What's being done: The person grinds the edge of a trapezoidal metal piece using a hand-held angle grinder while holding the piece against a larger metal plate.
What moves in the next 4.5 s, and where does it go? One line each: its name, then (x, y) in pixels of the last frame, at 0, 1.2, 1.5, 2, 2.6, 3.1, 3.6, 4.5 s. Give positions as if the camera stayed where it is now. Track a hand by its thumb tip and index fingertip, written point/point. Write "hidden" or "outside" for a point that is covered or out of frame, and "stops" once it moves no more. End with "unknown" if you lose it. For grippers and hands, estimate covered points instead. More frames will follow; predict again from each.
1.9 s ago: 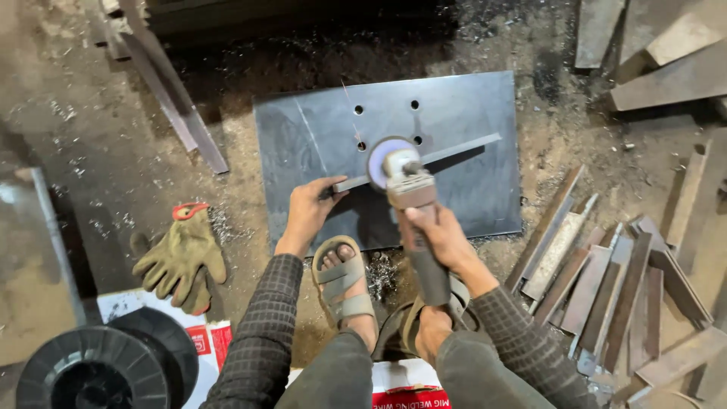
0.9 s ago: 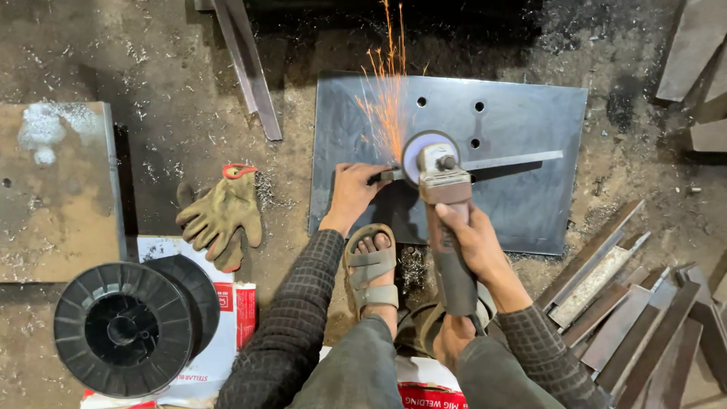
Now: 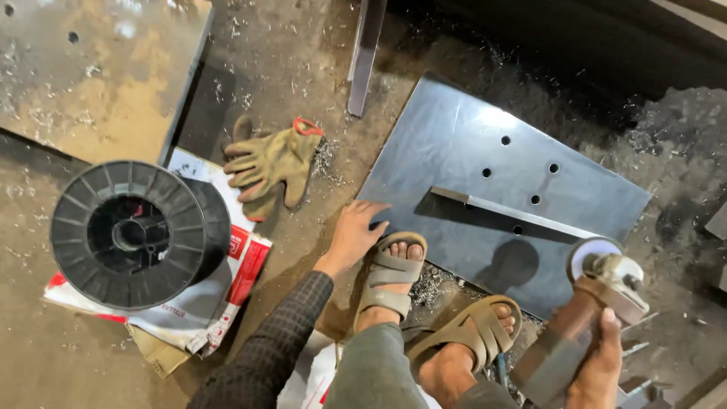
angle grinder with purple disc: (582, 318) (581, 335) (550, 319) (533, 311) (528, 311) (530, 304) (529, 301) (527, 298)
left hand: (386, 223)/(387, 206) (473, 362)/(484, 335) (471, 346)/(503, 312) (446, 404)/(497, 390) outside outside outside outside
right hand: (610, 315)/(578, 304) (592, 327)/(550, 307) (558, 307)/(538, 295) (542, 299)/(523, 294) (537, 296)/(520, 292) (540, 293)/(522, 287) (540, 289)/(522, 283) (533, 283)/(517, 278)

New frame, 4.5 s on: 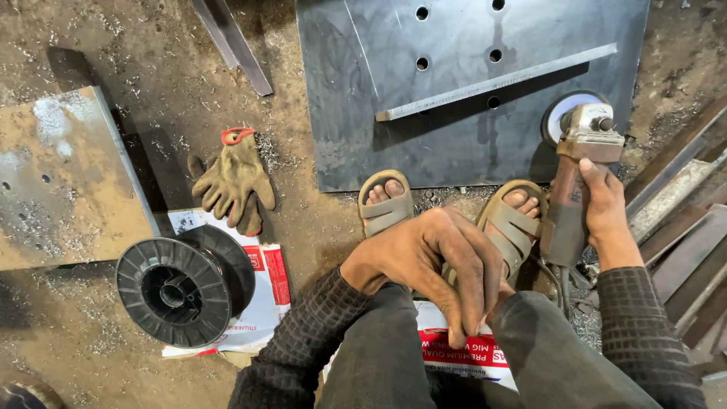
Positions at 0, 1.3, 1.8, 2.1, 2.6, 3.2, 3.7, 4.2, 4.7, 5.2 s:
angle grinder with purple disc: (577, 182) (599, 183) (572, 184) (625, 180) stops
left hand: (453, 333)/(465, 322) (457, 312)/(522, 260) (486, 295)/(461, 265) (536, 303)/(484, 314) (488, 325)/(480, 312) (500, 330)/(498, 340) (512, 332)/(490, 346) (520, 334)/(501, 356) (523, 336)/(507, 356) (522, 344)/(522, 353)
right hand: (587, 162)/(569, 166) (611, 171)/(608, 175) (581, 187)/(613, 176) (558, 343)/(500, 311) (525, 338)/(492, 302) (527, 352)/(489, 332) (526, 358)/(498, 338) (532, 368)/(508, 354) (532, 365)/(525, 362) (520, 368)/(513, 355)

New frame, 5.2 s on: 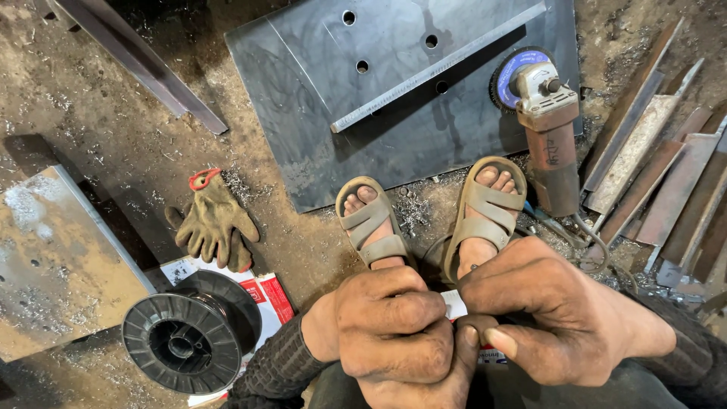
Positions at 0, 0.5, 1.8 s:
left hand: (474, 324)/(473, 334) (475, 322)/(474, 331) (385, 220)/(365, 176)
right hand: (489, 349)/(486, 336) (491, 346)/(451, 323) (475, 188)/(503, 130)

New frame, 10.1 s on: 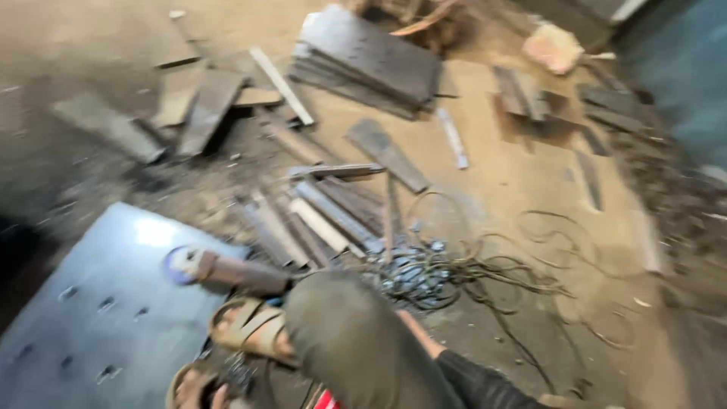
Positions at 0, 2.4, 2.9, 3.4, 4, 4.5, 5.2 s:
trapezoidal dull gray steel piece: (386, 155) (374, 155) (373, 169) (305, 205) (161, 358) (135, 364) (135, 364)
right hand: (363, 324)/(361, 326) (375, 165)/(394, 149) (368, 175)/(379, 173) (330, 205)/(332, 180) (163, 322)/(129, 309) (143, 297)/(69, 305) (418, 197)/(419, 208)

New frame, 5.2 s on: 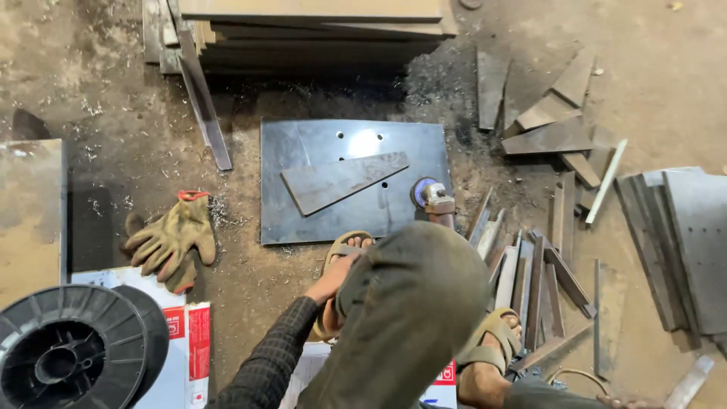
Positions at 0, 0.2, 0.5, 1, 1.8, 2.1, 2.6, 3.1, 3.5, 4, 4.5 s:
angle grinder with purple disc: (437, 207) (437, 207) (437, 207) (437, 207) (437, 207) (437, 207) (437, 207) (443, 197) (405, 130) (364, 102) (372, 102)
left hand: (362, 265)/(365, 256) (347, 261)/(349, 244) (325, 282)/(328, 264) (322, 313)/(319, 297) (347, 274)/(334, 269) (346, 266)/(334, 261) (278, 368)/(271, 360) (334, 264)/(328, 253) (379, 236)/(374, 217) (374, 220)/(363, 195) (376, 209)/(373, 199)
right hand: (652, 389)/(621, 384) (648, 408)/(605, 401) (614, 383)/(557, 384) (599, 313)/(516, 326) (414, 244)/(416, 222) (374, 263)/(372, 231) (436, 263)/(444, 240) (443, 221)/(446, 218) (426, 173)/(413, 160) (383, 143)/(378, 136) (392, 133)/(395, 125)

